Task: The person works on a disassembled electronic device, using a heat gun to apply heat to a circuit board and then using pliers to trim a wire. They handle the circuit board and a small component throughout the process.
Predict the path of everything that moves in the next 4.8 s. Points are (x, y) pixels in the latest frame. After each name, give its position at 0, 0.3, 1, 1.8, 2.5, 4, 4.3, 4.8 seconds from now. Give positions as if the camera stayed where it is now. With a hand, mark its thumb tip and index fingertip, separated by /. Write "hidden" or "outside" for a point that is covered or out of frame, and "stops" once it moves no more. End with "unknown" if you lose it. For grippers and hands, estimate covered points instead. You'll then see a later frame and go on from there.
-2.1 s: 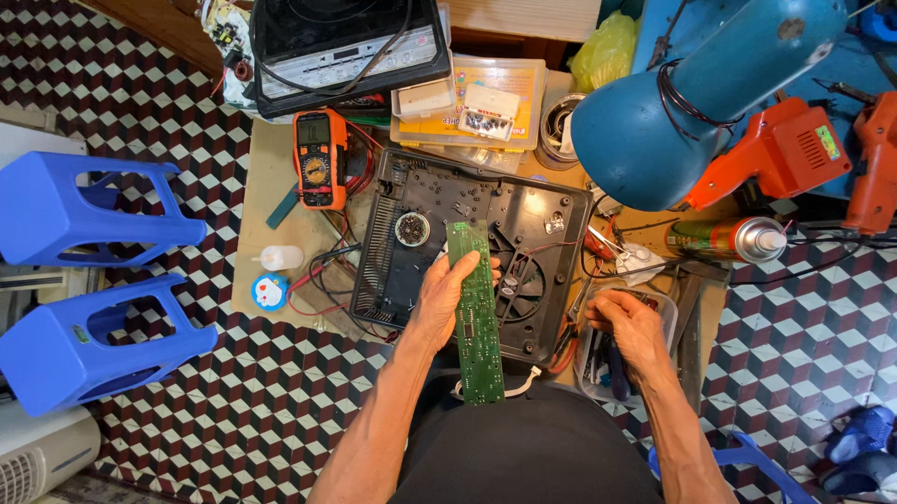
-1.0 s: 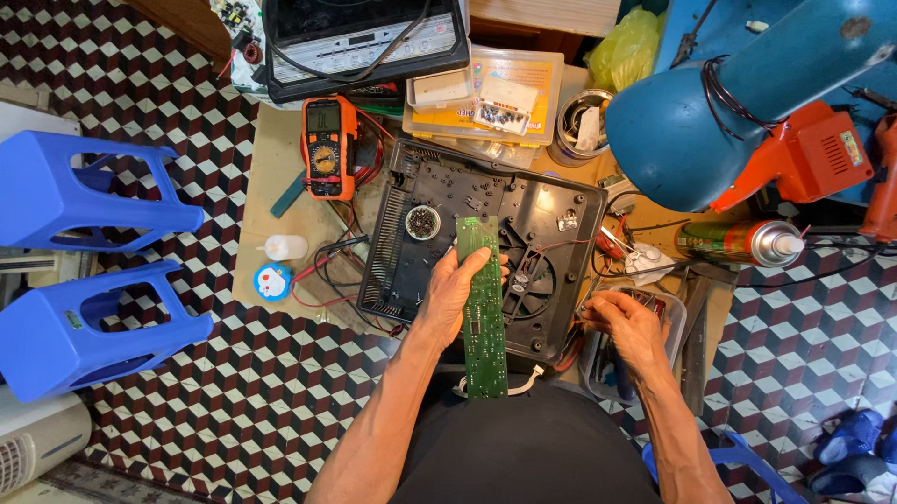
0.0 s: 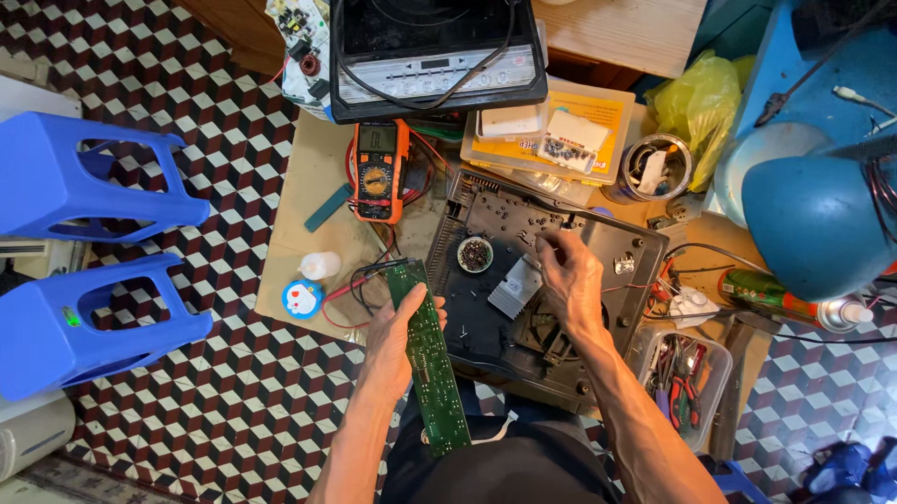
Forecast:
long green and brown circuit board: (429, 357) (418, 344) (442, 327) (585, 324) (605, 345) (639, 329) (651, 314) (623, 314)
tiny electronic component: hidden (525, 252) (528, 242) (670, 282) hidden hidden hidden hidden
left hand: (419, 287)/(427, 294) (412, 277)/(421, 285) (452, 260)/(458, 270) (620, 251)/(617, 263) (637, 258)/(657, 274) (697, 304)/(670, 205) (697, 303)/(673, 204) (676, 281)/(668, 239)
right hand: (542, 243)/(541, 235) (524, 262)/(530, 250) (534, 256)/(536, 247) (691, 295)/(686, 283) (693, 285)/(686, 269) (709, 288)/(708, 274) (708, 286)/(707, 272) (697, 272)/(692, 263)

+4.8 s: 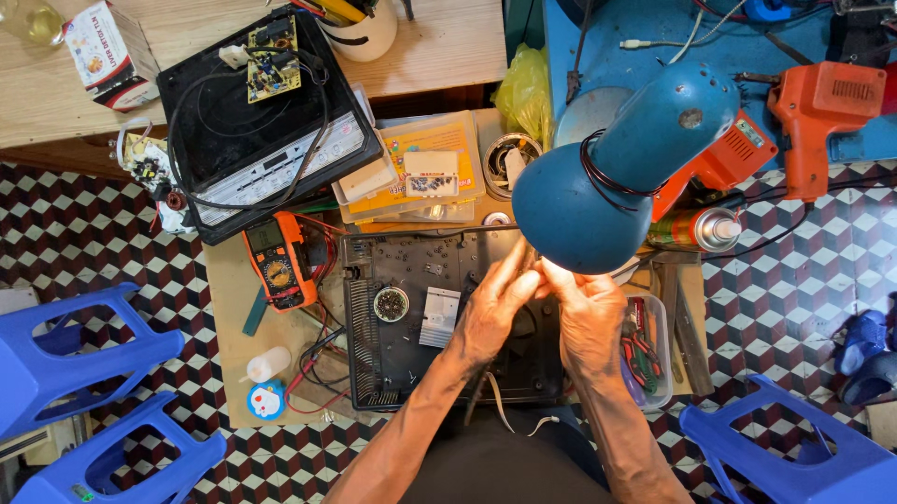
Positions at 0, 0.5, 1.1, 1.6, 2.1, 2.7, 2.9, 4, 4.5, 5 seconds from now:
long green and brown circuit board: (505, 322) (524, 336) (527, 350) (539, 355) (536, 358) (537, 360) (541, 357) (540, 330) stops
left hand: (533, 277)/(524, 234) (527, 272)/(540, 250) (534, 287)/(545, 263) (541, 292)/(549, 263) (545, 294)/(549, 261) (547, 294)/(550, 261) (550, 296)/(552, 259) (537, 294)/(540, 259) stops
right hand: (552, 260)/(547, 252) (542, 254)/(549, 255) (545, 278)/(547, 260) (558, 278)/(559, 258) (562, 283)/(561, 263) (564, 282)/(565, 265) (563, 281)/(566, 261) (545, 280)/(555, 269) stops

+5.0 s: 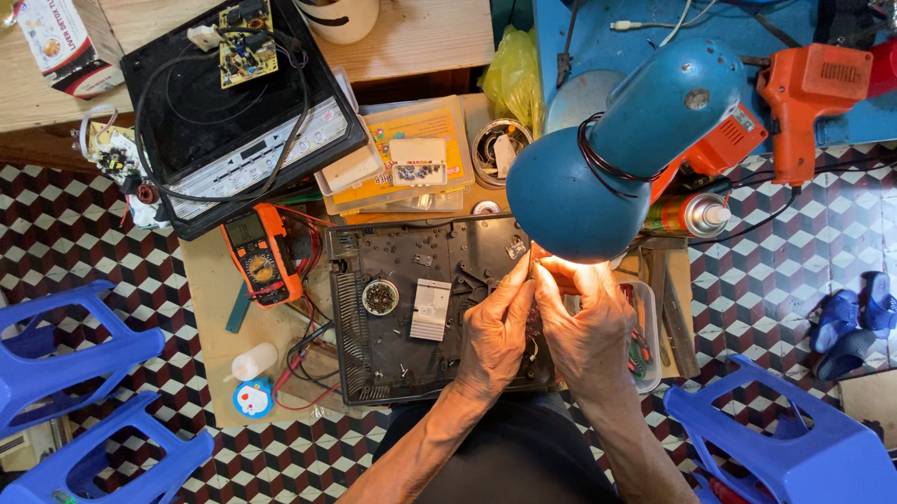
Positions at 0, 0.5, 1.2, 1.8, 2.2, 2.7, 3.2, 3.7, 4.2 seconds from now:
long green and brown circuit board: (534, 325) (532, 328) (539, 337) (549, 355) (550, 353) (543, 343) (536, 340) (529, 344) (534, 311)
left hand: (531, 287)/(529, 250) (530, 287)/(530, 251) (534, 280)/(539, 247) (535, 281)/(543, 254) (536, 281)/(543, 252) (520, 262)/(535, 264) (498, 250)/(516, 248) (489, 246)/(512, 243) (503, 254)/(520, 242)
right hand: (538, 275)/(547, 264) (536, 276)/(546, 264) (549, 261)/(549, 244) (549, 261)/(547, 246) (549, 264)/(549, 248) (539, 265)/(539, 252) (579, 273)/(561, 269) (543, 314)/(535, 278) (537, 314)/(543, 272)

